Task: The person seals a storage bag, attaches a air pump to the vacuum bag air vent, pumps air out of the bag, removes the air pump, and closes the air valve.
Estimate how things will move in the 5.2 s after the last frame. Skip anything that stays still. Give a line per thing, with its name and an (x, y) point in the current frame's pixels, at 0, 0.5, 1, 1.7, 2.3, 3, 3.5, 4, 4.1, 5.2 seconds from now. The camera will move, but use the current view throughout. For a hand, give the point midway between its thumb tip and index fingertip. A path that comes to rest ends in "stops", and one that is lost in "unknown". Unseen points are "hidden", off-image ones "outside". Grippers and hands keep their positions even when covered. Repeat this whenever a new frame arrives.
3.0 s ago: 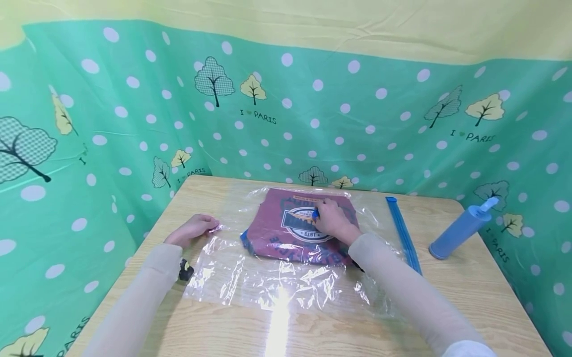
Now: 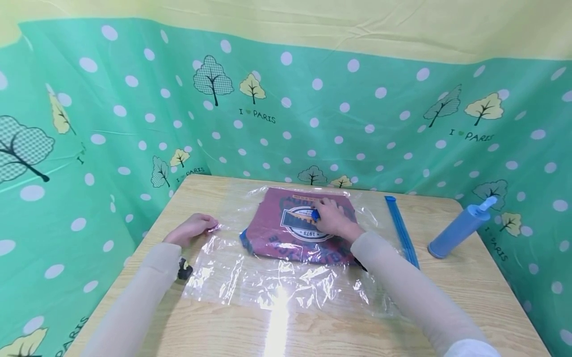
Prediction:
round blue valve cap: (316, 213) (316, 212) (319, 211) (327, 212) (336, 214) (348, 217) (359, 220) (368, 222) (369, 224) (385, 231)
right hand: (312, 213) (312, 214) (314, 212) (321, 213) (329, 214) (343, 217) (352, 219) (361, 222) (363, 222) (379, 231)

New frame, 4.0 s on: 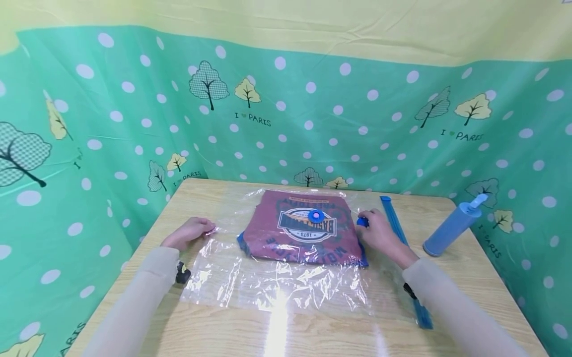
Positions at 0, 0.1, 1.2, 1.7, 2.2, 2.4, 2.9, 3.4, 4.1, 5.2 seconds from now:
round blue valve cap: (363, 222) (365, 223) (380, 231) (390, 235) (409, 247) (417, 253) (428, 266) (436, 272) stops
right hand: (356, 222) (358, 222) (374, 230) (384, 234) (403, 247) (411, 253) (421, 265) (429, 273) (457, 241) (454, 219)

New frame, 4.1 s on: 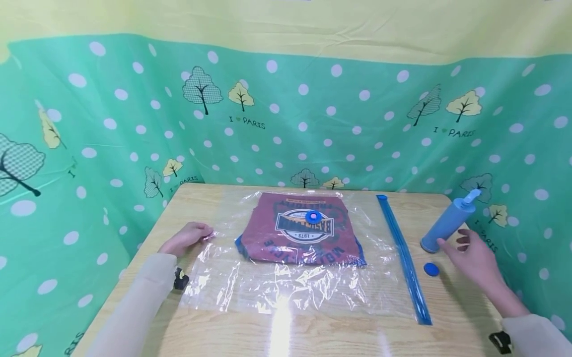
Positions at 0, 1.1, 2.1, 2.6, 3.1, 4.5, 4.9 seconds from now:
blue hand air pump: (448, 224) (445, 223) (422, 211) (405, 205) (389, 203) (350, 196) (339, 194)
right hand: (452, 237) (449, 215) (424, 203) (405, 197) (389, 192) (346, 187) (336, 185)

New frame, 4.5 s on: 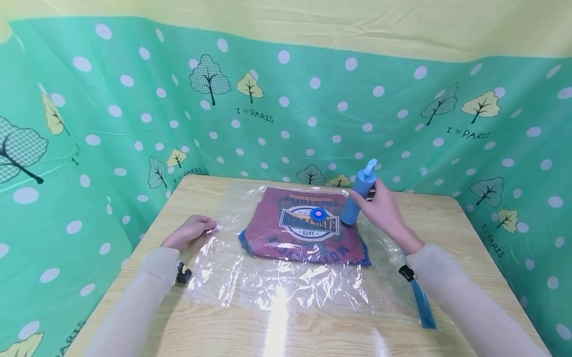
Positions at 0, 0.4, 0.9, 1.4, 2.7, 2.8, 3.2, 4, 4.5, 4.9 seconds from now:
blue hand air pump: (358, 195) (348, 193) (338, 191) (325, 190) stops
left hand: (211, 229) (211, 229) (211, 229) (211, 229) (311, 196) (315, 197) (320, 199) (321, 205) stops
right hand: (355, 186) (345, 183) (333, 182) (320, 179) (315, 183) (315, 184) (319, 172) stops

